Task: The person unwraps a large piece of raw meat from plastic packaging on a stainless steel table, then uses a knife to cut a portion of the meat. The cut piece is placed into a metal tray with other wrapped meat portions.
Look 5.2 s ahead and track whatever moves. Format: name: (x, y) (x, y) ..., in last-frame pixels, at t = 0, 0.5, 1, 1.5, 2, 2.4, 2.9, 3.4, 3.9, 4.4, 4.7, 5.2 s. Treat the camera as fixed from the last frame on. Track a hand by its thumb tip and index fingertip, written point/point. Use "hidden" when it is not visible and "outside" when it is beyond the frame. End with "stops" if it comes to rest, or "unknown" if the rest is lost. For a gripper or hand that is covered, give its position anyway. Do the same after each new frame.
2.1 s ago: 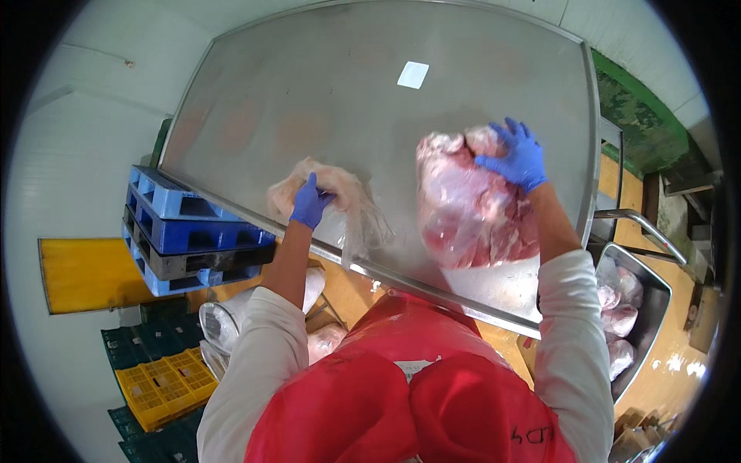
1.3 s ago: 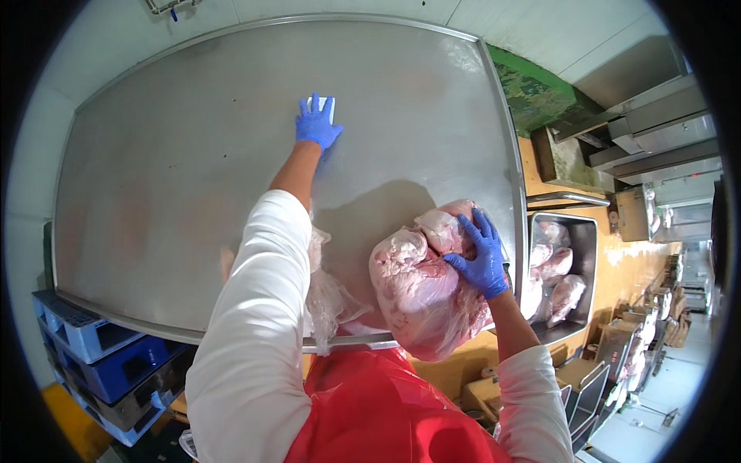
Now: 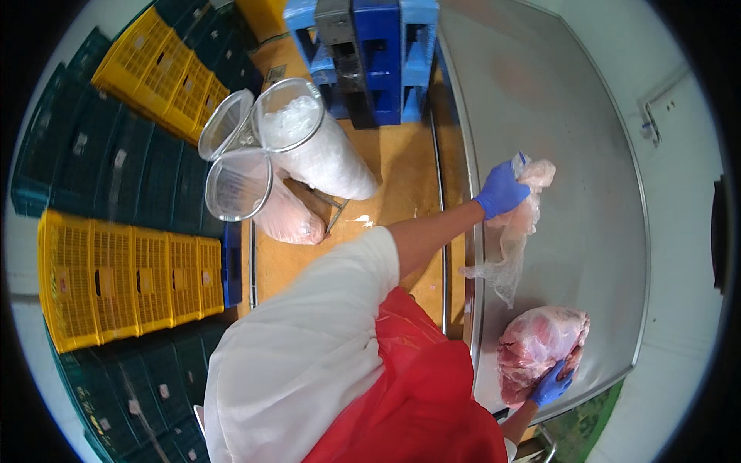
large raw pork leg: (541, 351) (548, 348) (545, 354) (555, 357) (562, 354) (546, 380) (532, 328) (541, 306) (539, 303) (516, 310) (492, 348) (332, 462)
crumpled pink-stained plastic wrap: (519, 214) (187, 124) (124, 146) (119, 128) (173, 121) hidden hidden hidden hidden hidden hidden hidden
small white and blue label: (520, 161) (126, 119) (85, 148) (123, 122) (148, 108) hidden hidden hidden hidden hidden hidden hidden
left hand: (526, 186)/(526, 172) (231, 98)/(236, 82) (113, 120)/(114, 108) (77, 103)/(78, 93) (173, 104)/(166, 101) (240, 124)/(244, 128) (480, 240)/(484, 235) (582, 258)/(570, 259) (580, 284)/(571, 291) (565, 309)/(559, 313) (543, 351)/(537, 353) outside
right hand: (562, 362)/(574, 368) (562, 359)/(572, 360) (538, 364)/(556, 369) (542, 362)/(557, 374) (557, 355)/(559, 360) (538, 377)/(541, 382) (527, 368)/(526, 371) (522, 375)/(535, 385) (531, 381)/(528, 375) (504, 401)/(501, 386) (448, 439)/(452, 430) outside

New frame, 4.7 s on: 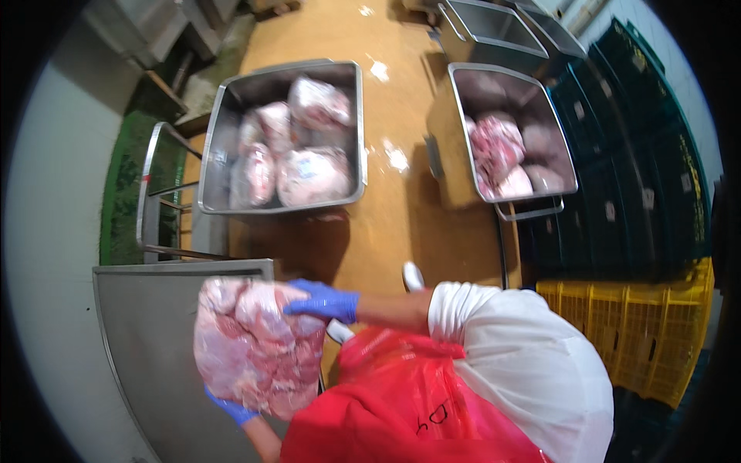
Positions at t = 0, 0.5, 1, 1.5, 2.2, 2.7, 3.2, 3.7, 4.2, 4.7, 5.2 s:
large raw pork leg: (258, 344) (427, 135) (536, 154) (536, 154) (536, 154) (536, 154) (536, 154) (536, 154) (536, 154) (536, 154) hidden
large raw pork leg with pale skin: (320, 102) (320, 102) (320, 102) (320, 102) (320, 102) (316, 96) (310, 88) (317, 103) (317, 114) (313, 123) (309, 153)
clear plastic wrap with label: (320, 102) (320, 102) (320, 102) (320, 102) (320, 102) (318, 96) (309, 92) (309, 113) (312, 122) (316, 130) (308, 157)
left hand: (210, 382)/(212, 365) (424, 87)/(436, 80) (449, 186)/(438, 177) (323, 283)/(315, 278) (254, 236)/(259, 229) (301, 232)/(292, 235) (297, 253)/(288, 263) (300, 171)/(291, 181) (315, 175)/(315, 181) (333, 144)/(336, 158) (318, 208)/(325, 217)
right hand: (285, 309)/(280, 291) (568, 130)/(549, 121) (525, 295)/(527, 294) (526, 229)/(523, 237) (384, 160)/(387, 159) (336, 102)/(340, 99) (309, 124)/(310, 125) (309, 174)/(310, 177) (344, 119)/(347, 114) (344, 121)/(347, 123) (341, 126)/(340, 128)

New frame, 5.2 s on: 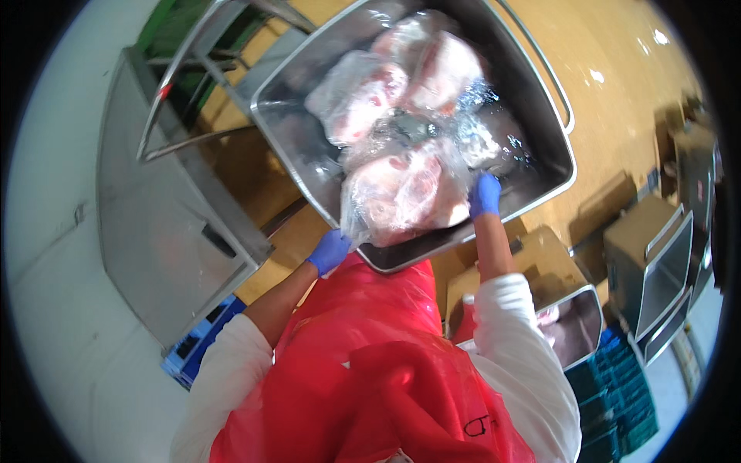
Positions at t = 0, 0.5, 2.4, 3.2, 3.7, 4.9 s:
large raw pork leg with pale skin: (405, 194) (356, 241) (177, 296) (165, 294) (154, 309) (154, 276)
clear plastic wrap with label: (399, 197) (328, 249) (178, 306) (161, 309) (161, 328) (183, 304)
left hand: (352, 237)/(351, 241) (302, 271)/(309, 274) (207, 315)/(224, 313) (190, 301)/(172, 292) (193, 306)/(175, 301) (176, 332)/(179, 334)
right hand: (481, 173)/(476, 177) (492, 178)/(490, 194) (201, 266)/(211, 257) (161, 279)/(169, 267) (179, 335)/(183, 332) (188, 292)/(172, 292)

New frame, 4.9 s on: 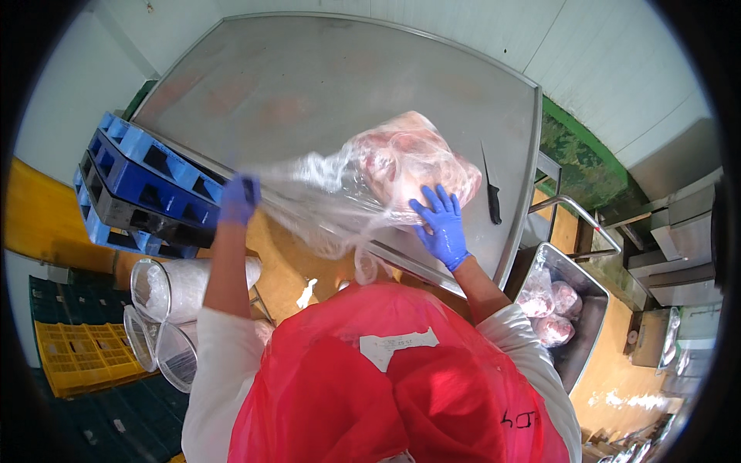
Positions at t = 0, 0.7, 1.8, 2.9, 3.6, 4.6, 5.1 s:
clear plastic wrap with label: (342, 197) (411, 197) (423, 223) (424, 223) (410, 229) (403, 227) (398, 218)
left hand: (250, 173)/(250, 179) (391, 185)/(376, 159) (386, 159)/(386, 151) (363, 160)/(352, 145) (313, 189)/(311, 198) (285, 190)/(283, 185) (354, 143)/(358, 142)
right hand: (418, 227)/(415, 203) (470, 156)/(471, 158) (496, 251)/(494, 254) (502, 292)/(501, 295) (514, 295)/(514, 296) (514, 293)/(514, 296) (462, 211)/(461, 194)

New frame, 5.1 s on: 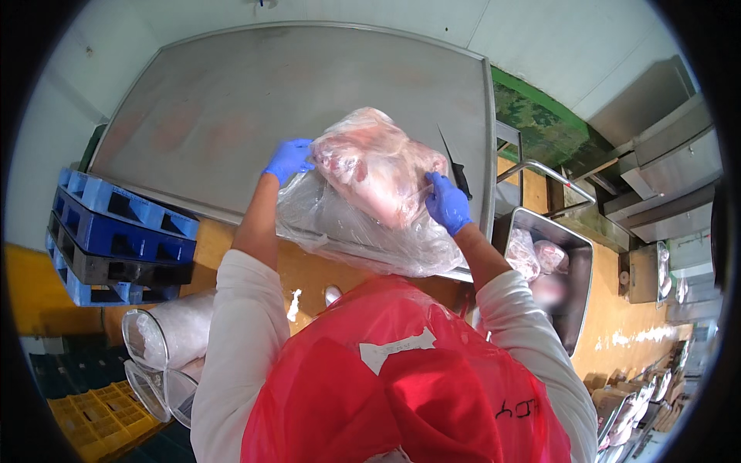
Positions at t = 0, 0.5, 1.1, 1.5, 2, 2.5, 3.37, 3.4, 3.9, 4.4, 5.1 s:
large raw pork leg with pale skin: (377, 166) (388, 173) (377, 175) (373, 205) (365, 135) (376, 137) stops
clear plastic wrap with label: (370, 214) (383, 222) (376, 221) (376, 229) (365, 195) (363, 199) (328, 170) (331, 172) (349, 177) (335, 209) (360, 201)
left hand: (312, 149)/(316, 146) (330, 149)/(325, 144) (341, 216)/(341, 210) (328, 248)/(335, 247) (305, 183)/(311, 183) (310, 232)/(312, 222) (275, 148)/(275, 138) (284, 150)/(283, 140) (336, 171)/(340, 176) (316, 208)/(321, 208) (342, 183)/(350, 180)
right hand: (433, 195)/(428, 178) (437, 213)/(438, 213) (427, 217)/(421, 216) (426, 243)/(428, 249) (414, 176)/(409, 178) (416, 230)/(418, 228) (392, 211)/(395, 218) (394, 203)/(398, 207) (371, 146)/(366, 131) (343, 222)/(342, 223) (376, 202)/(383, 191)

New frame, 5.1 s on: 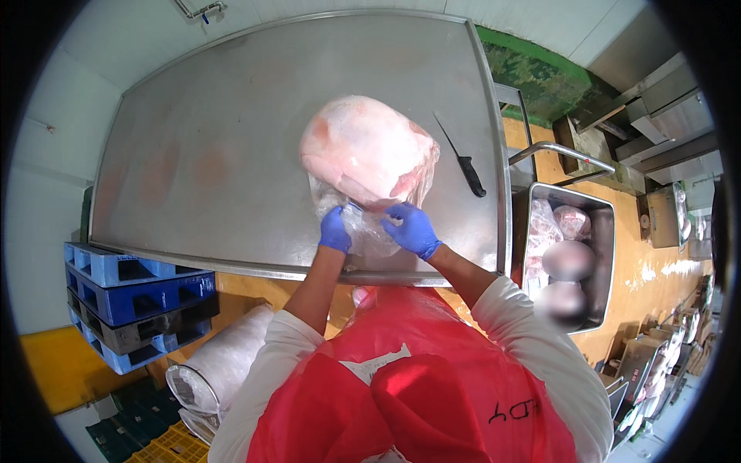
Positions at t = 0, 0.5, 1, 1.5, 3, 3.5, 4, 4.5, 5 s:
large raw pork leg with pale skin: (368, 150) (341, 178) (404, 113) (391, 153) (416, 202) (416, 202) (380, 189) (338, 188) (318, 146)
clear plastic wrap with label: (366, 222) (351, 248) (304, 222) (282, 248) (423, 245) (379, 248) (384, 258) (357, 259) (317, 201)
left hand: (342, 202)/(350, 196) (321, 210)/(327, 208) (245, 259)/(253, 255) (204, 296)/(206, 286) (350, 212)/(340, 195) (300, 223)/(298, 216) (346, 240)/(352, 240) (302, 246)/(306, 241) (258, 175)/(269, 167)
right hand: (382, 225)/(387, 209) (395, 206)/(412, 169) (432, 136)/(453, 109) (374, 175)/(382, 155) (522, 281)/(524, 287) (501, 243)/(507, 233) (453, 194)/(444, 196) (418, 211)/(416, 209) (389, 164)/(376, 165)

